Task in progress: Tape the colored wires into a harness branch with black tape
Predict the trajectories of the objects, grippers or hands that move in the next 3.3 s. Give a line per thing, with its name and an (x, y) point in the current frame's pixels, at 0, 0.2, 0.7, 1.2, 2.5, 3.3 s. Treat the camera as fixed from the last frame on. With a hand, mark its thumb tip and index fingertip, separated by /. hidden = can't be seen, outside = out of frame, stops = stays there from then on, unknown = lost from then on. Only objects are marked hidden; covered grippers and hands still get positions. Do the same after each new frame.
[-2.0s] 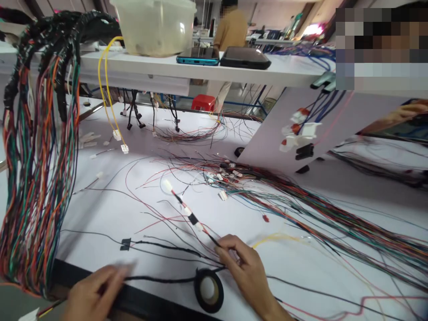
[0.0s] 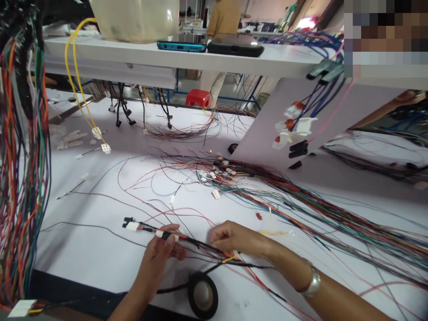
black-taped branched wire harness: (215, 254) (215, 256) (216, 255) (217, 259) (215, 253) (206, 258)
left hand: (174, 233)/(177, 223) (177, 233)/(175, 223) (182, 243)/(179, 229) (198, 258)/(197, 266) (178, 236)/(189, 230) (181, 250)/(184, 250)
right hand: (215, 249)/(219, 253) (215, 248)/(227, 254) (217, 250)/(222, 254) (221, 255)/(224, 263) (210, 238)/(216, 239) (195, 229)/(203, 238)

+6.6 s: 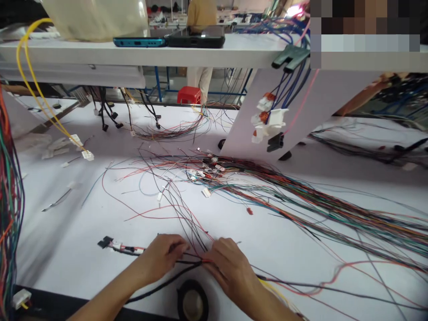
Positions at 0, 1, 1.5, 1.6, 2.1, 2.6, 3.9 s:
black-taped branched wire harness: (202, 260) (201, 257) (197, 262) (182, 260) (200, 262) (203, 265) (212, 212)
left hand: (188, 247)/(187, 260) (133, 220)/(136, 218) (129, 265)/(132, 260) (134, 268)/(135, 260) (157, 254)/(159, 244) (179, 274)/(177, 265) (201, 213)/(198, 225)
right hand: (206, 258)/(204, 261) (203, 253)/(205, 258) (203, 262)/(195, 254) (190, 271)/(182, 263) (236, 269)/(226, 267) (232, 269)/(225, 272) (234, 214)/(216, 214)

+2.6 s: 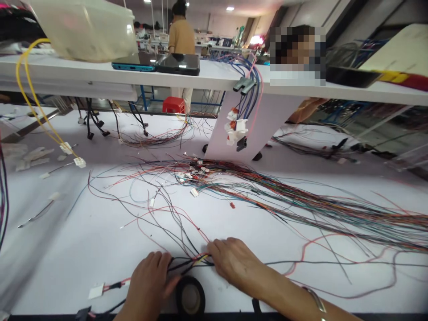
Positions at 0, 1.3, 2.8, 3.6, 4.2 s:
black-taped branched wire harness: (195, 259) (196, 193) (178, 247) (195, 246) (190, 238)
white connector with multicolored wires: (194, 192) (194, 192) (194, 192) (200, 183) (185, 213)
left hand: (174, 271)/(171, 263) (191, 206)/(188, 218) (168, 256)/(174, 248) (115, 217)/(118, 208) (190, 209)/(190, 201)
right hand: (220, 256)/(214, 260) (216, 201)/(202, 205) unknown

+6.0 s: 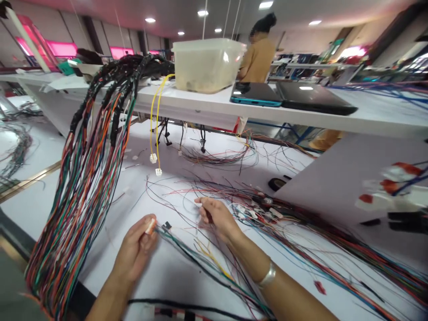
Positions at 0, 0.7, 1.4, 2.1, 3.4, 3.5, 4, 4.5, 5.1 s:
white connector with multicolored wires: (152, 227) (163, 223) (166, 220) (169, 221) (142, 258) (144, 256) (161, 236) (167, 221) (167, 222)
left hand: (156, 219)/(157, 221) (167, 212)/(165, 218) (168, 210)/(172, 215) (170, 211)/(174, 215) (140, 257)/(146, 259) (142, 252)/(147, 256) (164, 228)/(166, 235) (169, 214)/(170, 219) (170, 213)/(172, 218)
right hand: (201, 198)/(195, 204) (173, 217)/(173, 225) (173, 226)/(175, 232) (173, 226)/(175, 231) (259, 265)/(264, 275) (268, 263)/(272, 275) (296, 244)/(297, 267) (174, 210)/(169, 220) (177, 216)/(178, 223)

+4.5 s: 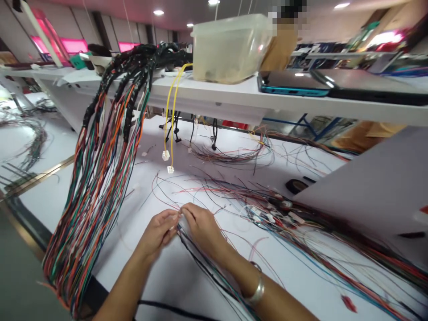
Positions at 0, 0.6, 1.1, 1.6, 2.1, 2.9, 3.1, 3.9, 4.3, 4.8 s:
white connector with multicolored wires: (179, 221) (178, 221) (179, 226) (182, 226) (183, 227) (161, 258) (161, 263) (163, 270) (165, 269) (171, 261)
left hand: (181, 214)/(181, 219) (182, 213)/(183, 218) (182, 214)/(185, 221) (184, 215)/(186, 222) (185, 217)/(187, 223) (157, 254)/(165, 258) (157, 261)/(165, 263) (163, 271)/(164, 279) (164, 267)/(169, 272) (174, 253)/(175, 260)
right hand: (186, 210)/(181, 220) (189, 216)/(190, 224) (191, 234)/(190, 242) (190, 237)/(187, 248) (186, 237)/(183, 243) (232, 277)/(222, 279) (235, 244)/(242, 264) (247, 266)/(249, 278) (250, 276)/(261, 290) (255, 262)/(258, 283)

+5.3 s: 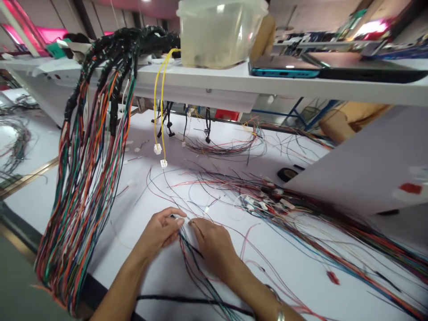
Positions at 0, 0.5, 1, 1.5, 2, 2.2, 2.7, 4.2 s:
white connector with multicolored wires: (179, 223) (172, 236) (168, 242) (171, 235) (174, 220) (175, 221) (174, 221) (180, 220)
left hand: (186, 218)/(187, 218) (173, 230)/(173, 237) (169, 235)/(169, 240) (174, 226)/(173, 233) (178, 212)/(180, 212) (176, 211)/(177, 217) (177, 210)/(181, 215) (181, 210)/(186, 218)
right hand: (197, 224)/(193, 232) (239, 235)/(240, 245) (236, 249)/(232, 254) (244, 243)/(246, 254) (192, 223)/(187, 227) (190, 222)/(184, 227) (181, 243)/(181, 252) (181, 229)/(179, 238)

